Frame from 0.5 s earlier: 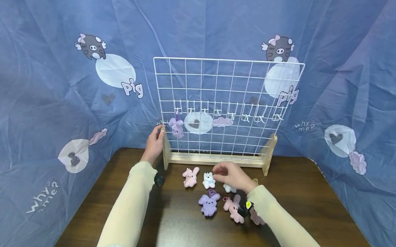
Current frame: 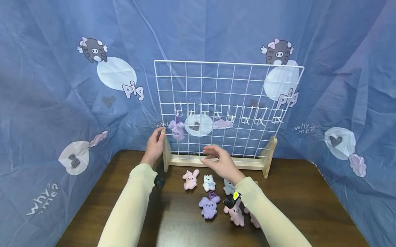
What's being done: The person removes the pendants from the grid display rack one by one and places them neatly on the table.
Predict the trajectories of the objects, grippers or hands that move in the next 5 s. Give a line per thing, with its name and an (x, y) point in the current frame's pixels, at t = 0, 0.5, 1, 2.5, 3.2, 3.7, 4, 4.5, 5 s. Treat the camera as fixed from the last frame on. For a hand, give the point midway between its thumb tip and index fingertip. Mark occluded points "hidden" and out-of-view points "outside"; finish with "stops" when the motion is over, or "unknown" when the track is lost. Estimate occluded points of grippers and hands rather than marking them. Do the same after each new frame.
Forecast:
purple plush bunny pendant: (177, 130) (177, 130) (177, 130) (177, 138) (180, 150) (182, 163) (184, 171) (184, 185) (185, 199)
right hand: (200, 152) (188, 137) (183, 132) (177, 130) (182, 142) (185, 153) (186, 158) (186, 172) (186, 183)

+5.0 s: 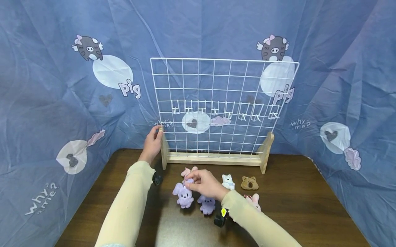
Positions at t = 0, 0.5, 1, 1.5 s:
purple plush bunny pendant: (184, 196) (186, 204) stops
right hand: (184, 180) (187, 187) (189, 189) (197, 183)

